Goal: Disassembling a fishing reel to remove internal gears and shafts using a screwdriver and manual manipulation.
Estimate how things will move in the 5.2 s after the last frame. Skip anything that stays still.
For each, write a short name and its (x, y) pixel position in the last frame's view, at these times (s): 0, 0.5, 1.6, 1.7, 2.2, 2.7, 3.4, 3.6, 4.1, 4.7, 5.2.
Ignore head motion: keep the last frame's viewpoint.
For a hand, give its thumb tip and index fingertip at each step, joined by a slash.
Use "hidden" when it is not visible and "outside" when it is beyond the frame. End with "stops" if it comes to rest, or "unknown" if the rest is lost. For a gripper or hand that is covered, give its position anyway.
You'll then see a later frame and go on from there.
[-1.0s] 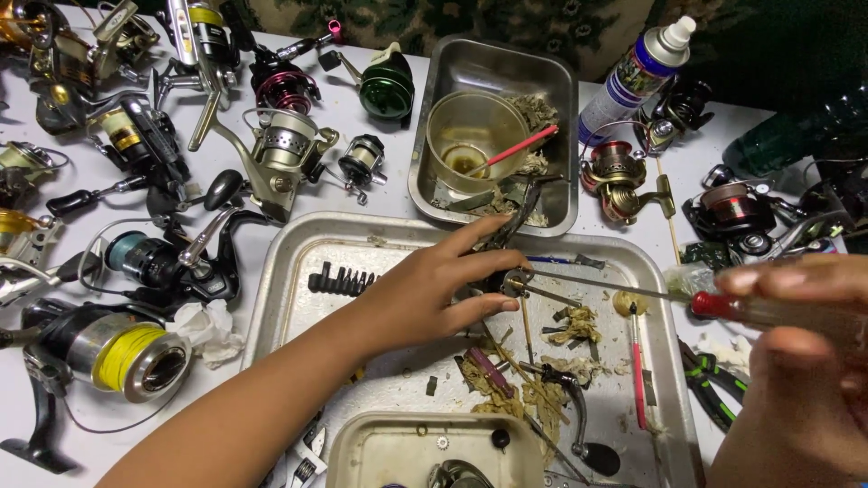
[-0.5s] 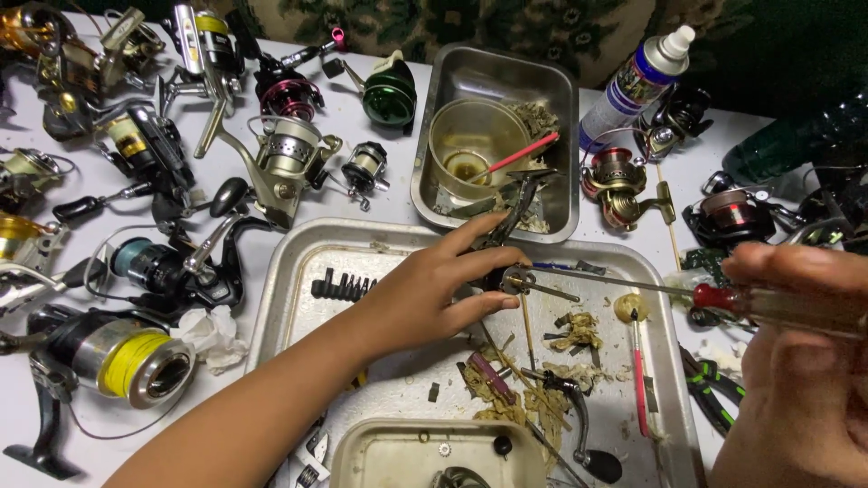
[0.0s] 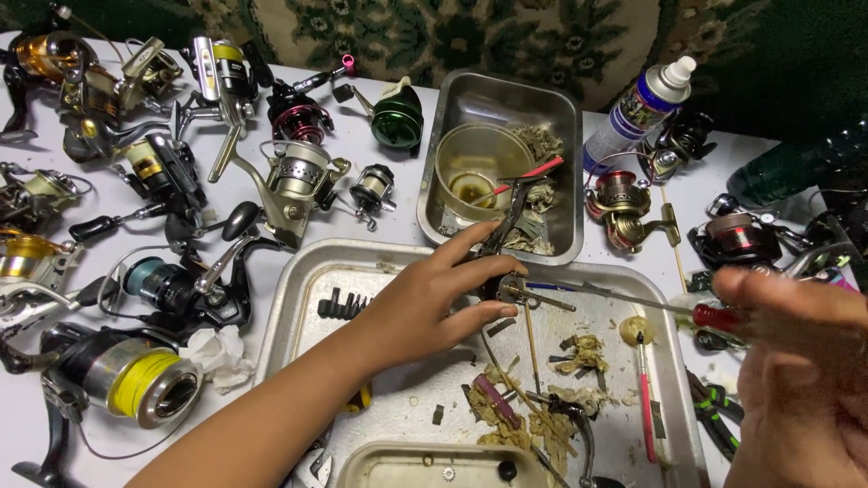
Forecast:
dark fishing reel body with shaft: (494, 279) (493, 280) (453, 225) (453, 224) (452, 221) (464, 230) (490, 277) stops
screwdriver with red and clear handle: (705, 316) (696, 313) (531, 339) (527, 339) (526, 336) (587, 313) (709, 269) (707, 273) (712, 281) (728, 279) (791, 301)
left hand: (505, 315)/(520, 269) (500, 311)/(518, 270) (474, 248)/(479, 212) (473, 246)/(478, 208) (472, 243)/(475, 206) (472, 247)/(480, 207) (481, 275)/(510, 256) (480, 277)/(512, 257) (481, 279)/(513, 255) (477, 270)/(506, 247) (511, 303)/(520, 266)
right hand: (795, 353)/(774, 293) (767, 325)/outside (547, 333)/(550, 294) (543, 335)/(543, 296) (538, 334)/(540, 291) (609, 304)/(632, 264) (783, 255)/(814, 203) (787, 262)/(814, 207) (796, 272)/(829, 215) (827, 275)/(854, 213) outside/(826, 269)

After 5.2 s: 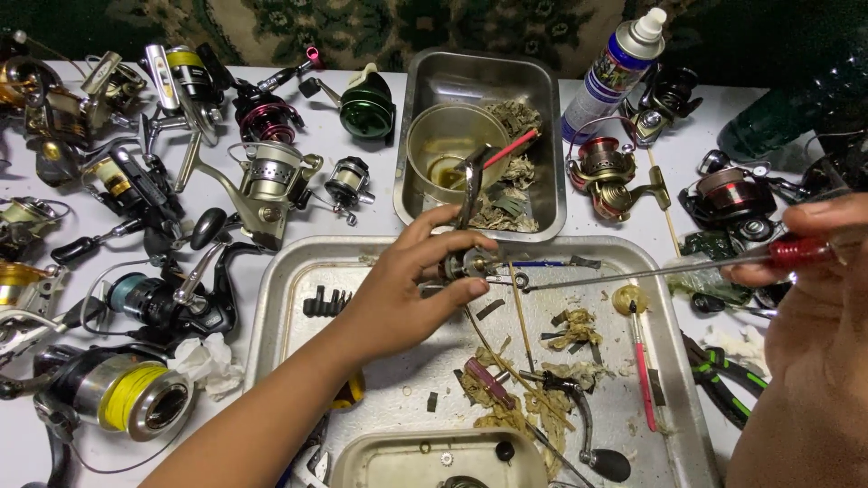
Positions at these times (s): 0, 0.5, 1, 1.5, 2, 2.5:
dark fishing reel body with shaft: (461, 258) (475, 277) (478, 281) (478, 286) stops
screwdriver with red and clear handle: (773, 255) (687, 261) (698, 253) (698, 256) (707, 254) (706, 253)
left hand: (484, 284)/(495, 246) (482, 309)/(507, 272) (489, 317)/(509, 278) (481, 316)/(510, 282) (489, 324)/(512, 283) (491, 325)/(514, 287)
right hand: outside/(809, 218) (791, 242)/(806, 174) (793, 240)/(784, 179) (793, 241)/(731, 222) (802, 236)/(734, 221) (803, 237)/(747, 215)

